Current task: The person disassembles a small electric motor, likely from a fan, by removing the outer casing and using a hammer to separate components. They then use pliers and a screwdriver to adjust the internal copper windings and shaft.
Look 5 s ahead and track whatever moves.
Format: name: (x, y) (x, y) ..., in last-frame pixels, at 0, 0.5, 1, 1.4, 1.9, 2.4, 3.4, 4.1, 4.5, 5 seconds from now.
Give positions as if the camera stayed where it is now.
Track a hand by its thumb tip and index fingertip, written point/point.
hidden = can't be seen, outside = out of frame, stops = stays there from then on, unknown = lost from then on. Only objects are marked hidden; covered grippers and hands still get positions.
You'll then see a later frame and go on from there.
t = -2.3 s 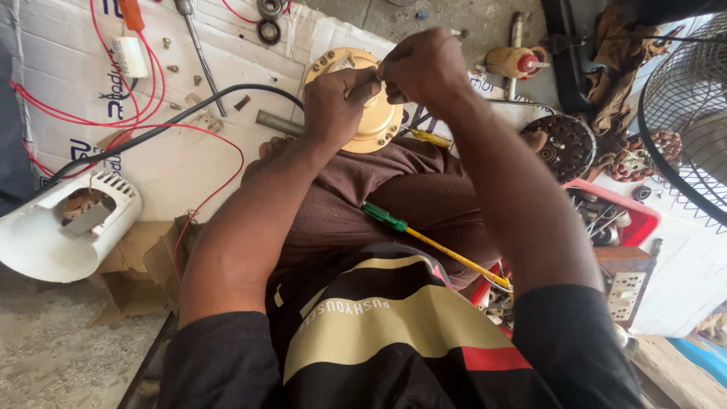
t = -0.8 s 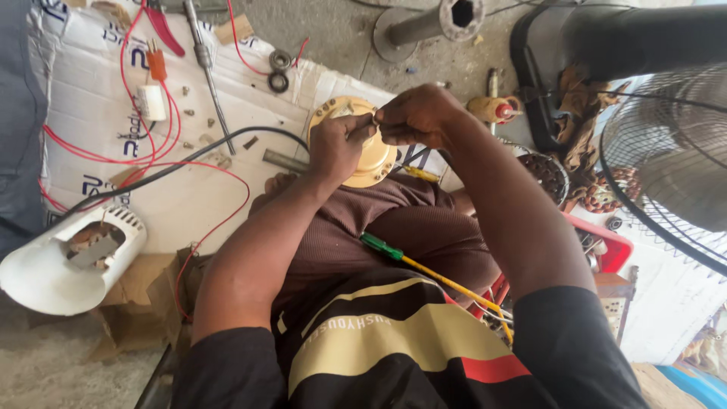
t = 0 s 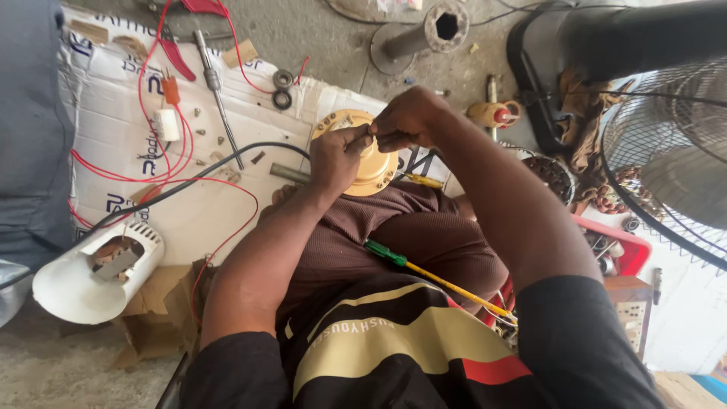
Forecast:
fan motor body with shaft and copper windings: (366, 159) (364, 156) (372, 140) (380, 172) (389, 122) (363, 147) (369, 162) (355, 170) (355, 167) (367, 187)
gold motor cover with barcode sticker: (361, 159) (361, 161) (369, 126) hidden hidden hidden hidden (353, 167) (352, 166) (362, 183)
left hand: (369, 141)/(368, 130) (337, 140)/(337, 123) (319, 166)/(300, 120) (396, 226)/(350, 142) (379, 179)/(344, 125) (353, 139)/(324, 106) (347, 136)/(328, 112) (347, 153)/(318, 128) (350, 143)/(322, 144) (369, 162)/(348, 127)
right hand: (374, 130)/(375, 131) (388, 140)/(393, 150) (427, 167)/(441, 120) (458, 189)/(478, 131) (414, 176)/(438, 121) (387, 150)/(412, 115) (382, 139)/(406, 110) (393, 156)/(387, 145) (376, 157)/(378, 152) (391, 173)/(393, 152)

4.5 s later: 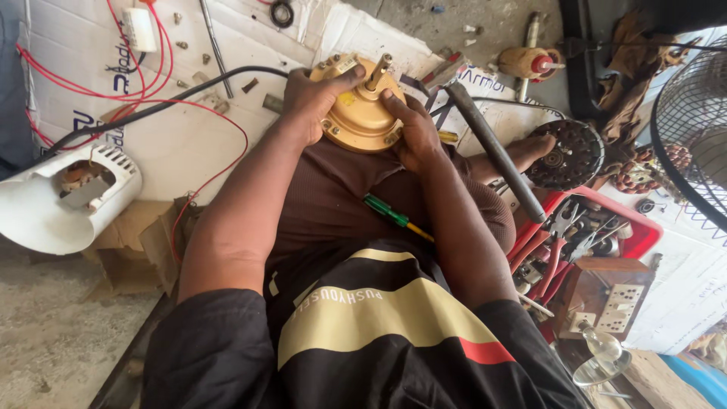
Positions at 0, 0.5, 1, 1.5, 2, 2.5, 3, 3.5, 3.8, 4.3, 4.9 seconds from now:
fan motor body with shaft and copper windings: (362, 107) (375, 131) (367, 103) (366, 96) (361, 98) (369, 104) (410, 130) (440, 155) (445, 161) (400, 101) (397, 101)
gold motor cover with barcode sticker: (359, 105) (369, 126) (361, 102) (358, 95) (356, 98) (366, 101) (406, 128) (432, 168) (438, 168) (398, 96) (397, 105)
hammer with red head and dark handle: (486, 139) (486, 139) (486, 139) (486, 139) (482, 140) (490, 128) (518, 190) (618, 336) (588, 378) (600, 248) (589, 199)
left hand: (359, 76)/(326, 74) (382, 100)/(361, 53) (358, 88)/(347, 61) (361, 81)/(344, 64) (351, 80)/(341, 64) (386, 90)/(374, 79) (434, 135)/(425, 107) (458, 149)/(462, 22) (476, 141)/(485, 8) (400, 100)/(400, 14) (421, 91)/(395, 35)
right hand: (388, 97)/(390, 92) (403, 118)/(408, 93) (396, 118)/(419, 76) (392, 84)/(417, 70) (450, 118)/(471, 96) (472, 137)/(482, 110) (493, 200)/(521, 146) (566, 277)/(595, 215) (570, 289)/(602, 243) (587, 262)/(596, 208) (554, 229)/(573, 186)

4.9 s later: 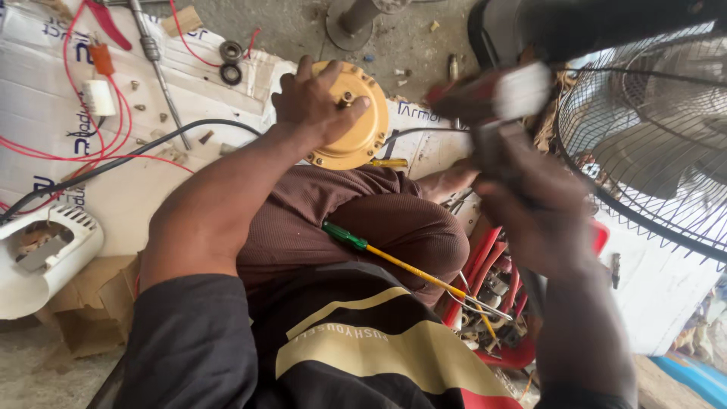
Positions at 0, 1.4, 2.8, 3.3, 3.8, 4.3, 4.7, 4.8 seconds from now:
fan motor body with shaft and copper windings: (346, 114) (346, 124) (331, 143) (338, 140) (350, 134) (350, 135) (348, 136) (350, 154)
gold motor cover with barcode sticker: (346, 117) (344, 125) (331, 141) (337, 140) (348, 135) (348, 138) (346, 141) (350, 155)
hammer with red head and dark handle: (505, 153) (450, 146) (433, 189) (440, 176) (534, 163) (419, 191) (416, 188) (430, 188)
left hand: (366, 102)/(338, 59) (352, 121)/(332, 64) (347, 121)/(311, 104) (354, 125)/(321, 98) (370, 130)/(341, 80) (373, 129)/(345, 71) (363, 134)/(340, 68) (362, 135)/(339, 73)
right hand: (490, 196)/(497, 154) (410, 174)/(407, 171) (430, 190)/(425, 170) (426, 191)/(443, 145) (457, 198)/(452, 185) (412, 193)/(417, 160) (428, 183)/(429, 181) (441, 182)/(437, 185)

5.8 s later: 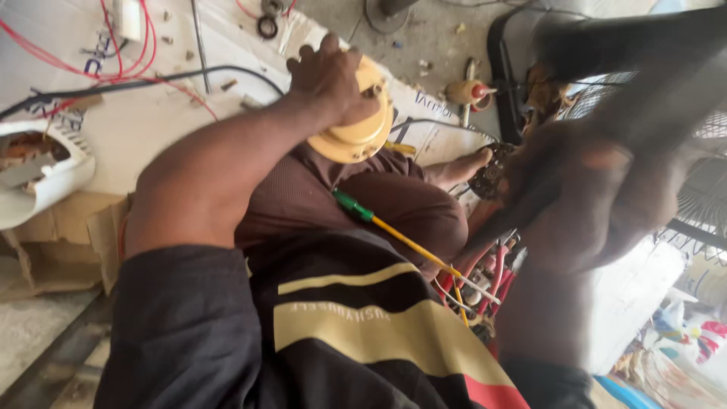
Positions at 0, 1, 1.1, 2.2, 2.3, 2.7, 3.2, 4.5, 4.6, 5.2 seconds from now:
fan motor body with shaft and copper windings: (357, 116) (344, 133) (347, 129) (362, 96) (367, 103) (357, 100) (361, 104) (358, 113) (355, 120) (352, 74)
gold motor cover with barcode sticker: (354, 118) (344, 130) (347, 127) (361, 99) (365, 106) (356, 103) (359, 107) (355, 115) (355, 123) (351, 74)
hammer with red head and dark handle: (602, 136) (463, 177) (461, 180) (457, 143) (536, 132) (499, 119) (529, 110) (486, 119) (414, 158) (435, 137)
left hand: (368, 104)/(347, 53) (366, 110)/(344, 96) (365, 110)/(345, 95) (379, 83)/(354, 21) (374, 89)/(355, 29) (376, 87)/(351, 28) (370, 99)/(345, 38) (374, 104)/(346, 51) (379, 103)/(355, 44) (368, 61)/(336, 8)
right hand: (510, 131)/(500, 141) (447, 178)/(449, 157) (442, 183)/(445, 166) (448, 149)/(452, 121) (465, 140)/(467, 128) (473, 127)/(475, 121) (475, 147)/(525, 96) (451, 135)/(494, 79) (414, 147)/(435, 98) (436, 157)/(448, 126)

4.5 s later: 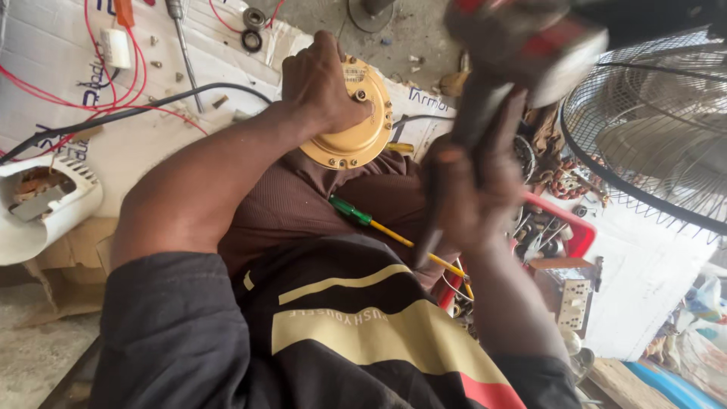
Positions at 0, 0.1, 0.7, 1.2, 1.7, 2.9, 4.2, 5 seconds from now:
fan motor body with shaft and copper windings: (354, 116) (352, 124) (346, 76) (346, 67) (346, 67) (346, 67) (384, 91) outside
gold motor cover with barcode sticker: (350, 120) (350, 129) (344, 78) (349, 66) (456, 19) outside outside outside
hammer with red head and dark handle: (483, 114) (424, 162) (444, 124) (477, 207) stops
left hand: (368, 107)/(335, 57) (373, 106)/(342, 50) (359, 63)/(322, 14) (372, 83)/(328, 13) (408, 50)/outside (302, 65)/(292, 60) (366, 60)/(358, 44) unknown
right hand: (437, 143)/(478, 81) (405, 153)/(423, 101) (438, 153)/(448, 120) (382, 83)/(379, 80) (505, 68)/(518, 23) outside (412, 105)/(446, 65) outside

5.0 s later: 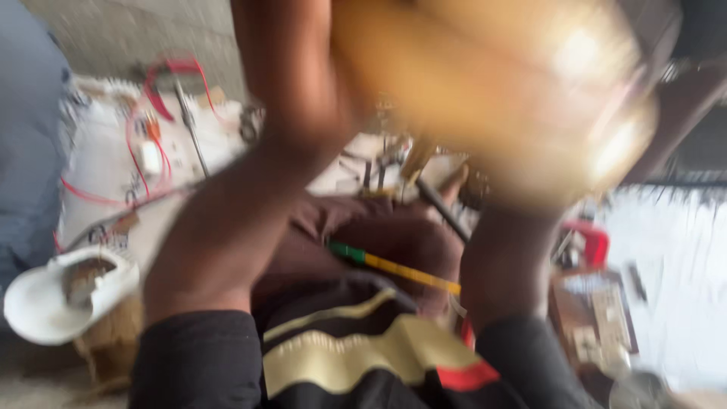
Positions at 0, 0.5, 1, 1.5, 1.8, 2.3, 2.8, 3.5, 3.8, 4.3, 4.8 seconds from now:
fan motor body with shaft and copper windings: (500, 97) (425, 141) (392, 158) (414, 146) (502, 180) (482, 202) (489, 153) (437, 119) (442, 118) (399, 133) (350, 221)
right hand: (501, 97)/(495, 57) (551, 108)/(514, 62) (449, 117)/(444, 92) (454, 136)/(441, 124) (439, 147)/(427, 138) (502, 113)/(477, 94) (566, 95)/(527, 66) (546, 91)/(503, 60) (587, 93)/(532, 47) (527, 97)/(455, 80) (372, 195)/(367, 206)

